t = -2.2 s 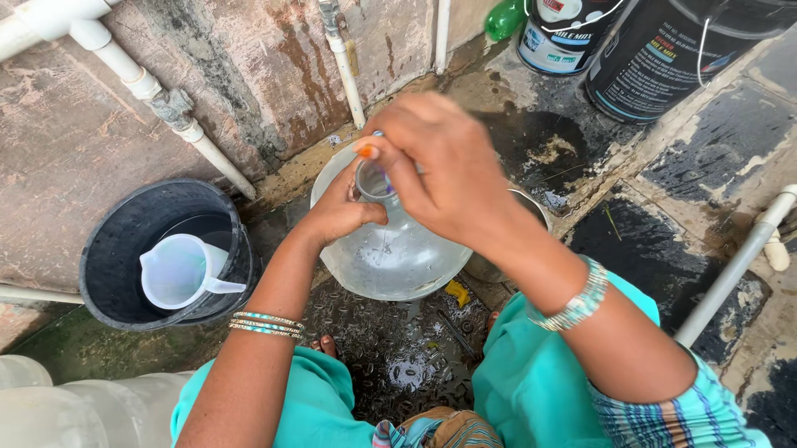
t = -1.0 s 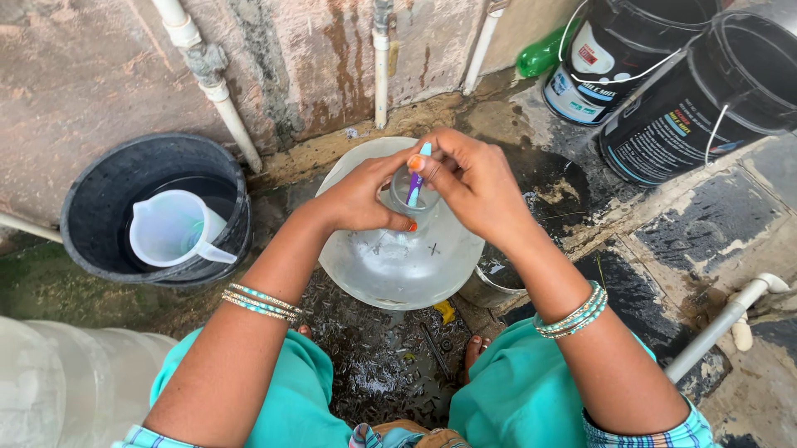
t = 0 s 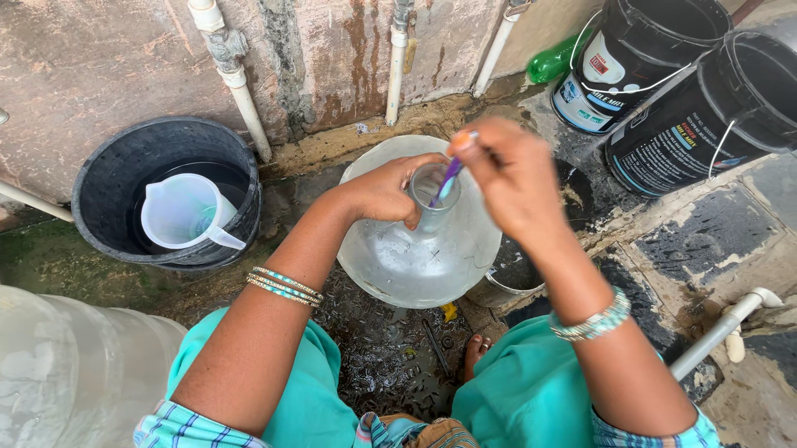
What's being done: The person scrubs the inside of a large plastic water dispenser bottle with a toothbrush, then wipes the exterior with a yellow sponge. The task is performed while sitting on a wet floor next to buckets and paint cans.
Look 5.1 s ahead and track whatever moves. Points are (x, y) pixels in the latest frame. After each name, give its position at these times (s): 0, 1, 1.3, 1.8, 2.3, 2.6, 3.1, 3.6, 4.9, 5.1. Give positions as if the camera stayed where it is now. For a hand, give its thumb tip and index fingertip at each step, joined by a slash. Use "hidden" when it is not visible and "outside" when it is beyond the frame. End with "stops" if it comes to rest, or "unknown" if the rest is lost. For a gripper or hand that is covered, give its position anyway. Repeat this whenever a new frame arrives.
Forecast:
large clear plastic water bottle: (417, 224) (440, 228) (443, 226) (441, 224) (443, 224) (441, 220) (435, 207) (417, 204) stops
purple and teal toothbrush: (448, 178) (471, 195) (548, 179) (472, 195) (469, 192) (469, 177) (474, 161) (463, 166) (495, 149) (451, 173)
left hand: (411, 227)/(451, 171) (444, 237)/(477, 176) (447, 236)/(481, 175) (443, 236)/(464, 188) (448, 239)/(462, 207) (461, 234)/(474, 163) (475, 213)/(472, 143) (447, 217)/(467, 148) (438, 214)/(455, 167) (436, 220)/(455, 151)
right hand: (458, 139)/(455, 149) (468, 158)/(472, 165) (591, 144)/(577, 172) (466, 164)/(469, 164) (451, 152)/(460, 171) (472, 136)/(461, 153) (487, 126)/(479, 142) (470, 129)/(463, 144) (527, 115)/(525, 140) (452, 139)/(456, 146)

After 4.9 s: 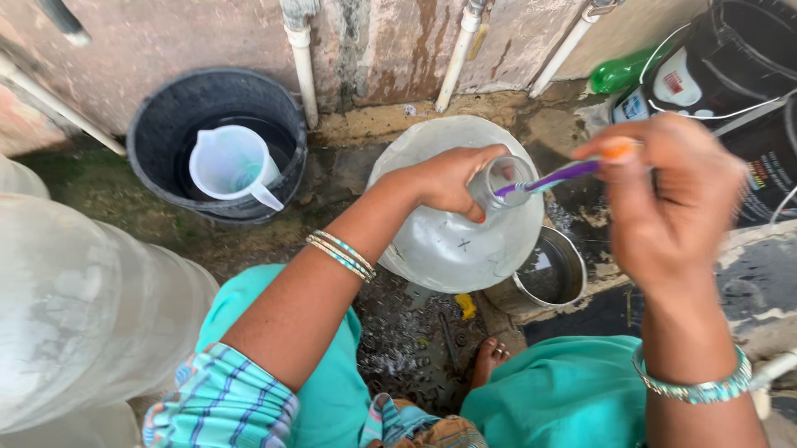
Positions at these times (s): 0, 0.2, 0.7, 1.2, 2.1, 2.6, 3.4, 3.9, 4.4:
purple and teal toothbrush: (558, 175) (501, 188) (544, 172) (522, 159) (502, 188) (588, 185) (558, 198) (569, 213) (504, 211)
left hand: (476, 225)/(504, 179) (473, 230)/(509, 162) (482, 224)/(516, 127) (479, 225)/(504, 122) (462, 225)/(496, 157) (464, 227)/(504, 163) (461, 236)/(505, 173) (462, 236)/(503, 193) (459, 235)/(496, 187)
right hand: (607, 145)/(595, 171) (510, 152)/(512, 159) (578, 141)/(567, 153) (528, 141)/(536, 139) (517, 157)/(510, 166) (636, 143)/(608, 163) (598, 171)/(581, 191) (614, 184)/(593, 198) (520, 177)/(512, 188)

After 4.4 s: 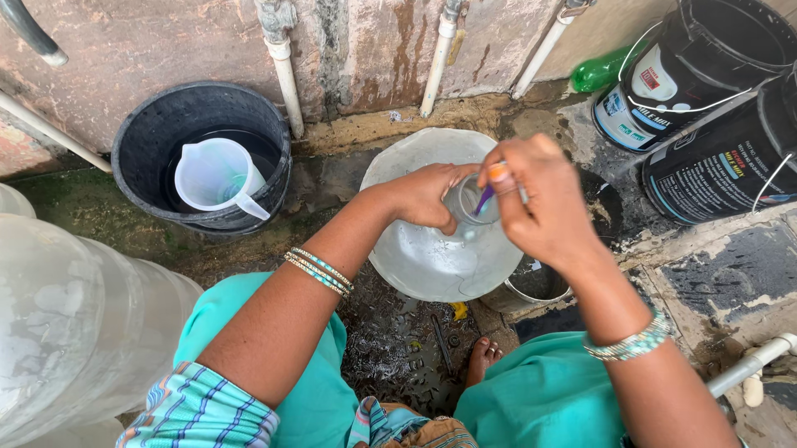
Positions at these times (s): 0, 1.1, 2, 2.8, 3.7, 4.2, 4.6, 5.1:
purple and teal toothbrush: (484, 200) (499, 195) (508, 185) (492, 178) (551, 131) (537, 147) (480, 184) (526, 168)
left hand: (447, 232)/(481, 184) (484, 251)/(501, 164) (468, 272)/(489, 165) (476, 223)/(482, 150) (437, 239)/(448, 141) (445, 244)/(464, 153) (448, 255)/(468, 160) (442, 256)/(471, 170)
right hand: (497, 166)/(491, 178) (506, 166)/(505, 173) (527, 139)/(521, 154) (501, 153)/(498, 165) (610, 84)/(583, 114) (593, 102)/(570, 127) (489, 138)/(488, 157) (570, 128)/(553, 149)

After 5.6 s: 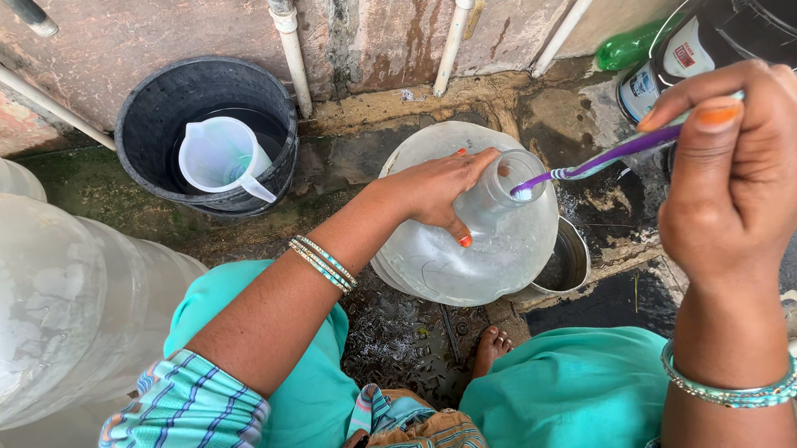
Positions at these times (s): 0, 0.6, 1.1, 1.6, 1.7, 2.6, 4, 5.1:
large clear plastic water bottle: (466, 215) (468, 221) (470, 219) (454, 206) (451, 210) (456, 215) (454, 214) (447, 211)
purple and teal toothbrush: (615, 153) (513, 193) (527, 178) (516, 153) (514, 159) (513, 169) (592, 148) (507, 163)
left hand: (459, 247)/(494, 146) (463, 255)/(505, 157) (466, 255)/(505, 158) (499, 202)/(494, 139) (490, 213)/(501, 145) (462, 246)/(500, 161) (473, 226)/(484, 144) (479, 213)/(491, 151)
right hand: (697, 97)/(655, 136) (525, 184)/(518, 176) (547, 114)/(536, 146) (555, 106)/(532, 129) (551, 108)/(529, 132) (533, 113)/(522, 136) (681, 94)/(635, 123) (520, 127)/(513, 143)

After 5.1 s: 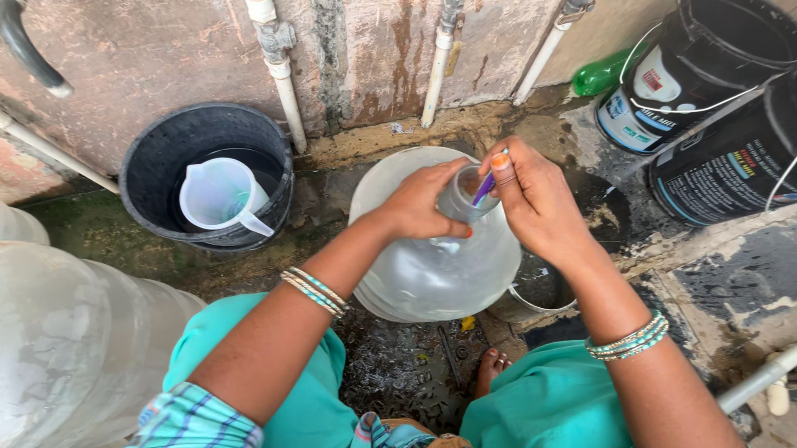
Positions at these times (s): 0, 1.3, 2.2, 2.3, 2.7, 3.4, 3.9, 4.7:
purple and teal toothbrush: (484, 189) (476, 199) (482, 214) (484, 212) (490, 191) (507, 215) (499, 217) (553, 205)
left hand: (466, 236)/(473, 177) (431, 265)/(460, 186) (430, 295)/(472, 192) (431, 295)/(473, 192) (431, 288)/(468, 177) (430, 292)/(503, 188) (445, 286)/(486, 199) (432, 273)/(470, 183)
right hand: (494, 155)/(489, 170) (493, 162)/(489, 174) (483, 189)/(484, 194) (481, 184)/(485, 192) (519, 144)/(501, 163) (525, 178)/(515, 192) (520, 174)/(513, 188) (603, 168)/(578, 197)

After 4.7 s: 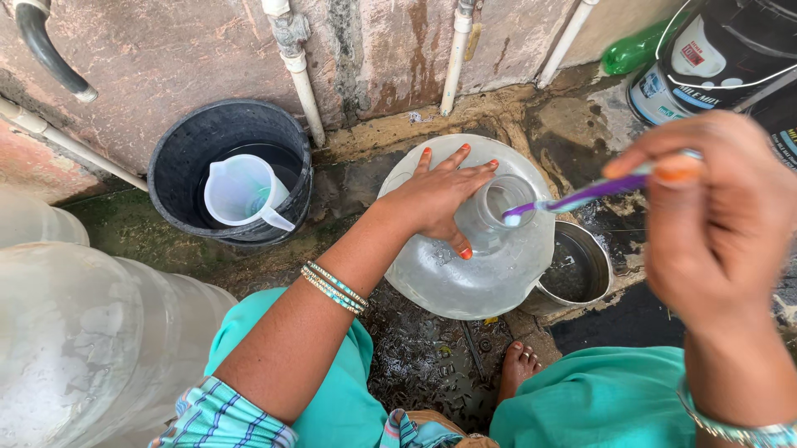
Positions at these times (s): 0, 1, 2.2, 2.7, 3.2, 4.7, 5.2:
large clear plastic water bottle: (466, 229) (471, 232) (478, 214) (479, 217) (480, 220) (491, 226) (482, 211)
purple and teal toothbrush: (590, 193) (516, 199) (521, 176) (563, 160) (598, 165) (536, 193) (553, 144)
left hand: (457, 264)/(496, 169) (464, 265)/(506, 173) (486, 232)/(513, 162) (478, 242)/(516, 161) (476, 247)/(516, 161) (498, 258)/(528, 175) (515, 224)/(509, 144)
right hand: (648, 151)/(618, 183) (525, 163)/(518, 179) (530, 135)/(529, 151) (611, 107)/(587, 134) (660, 109)/(627, 143) (536, 141)/(536, 170) (606, 113)/(582, 126)

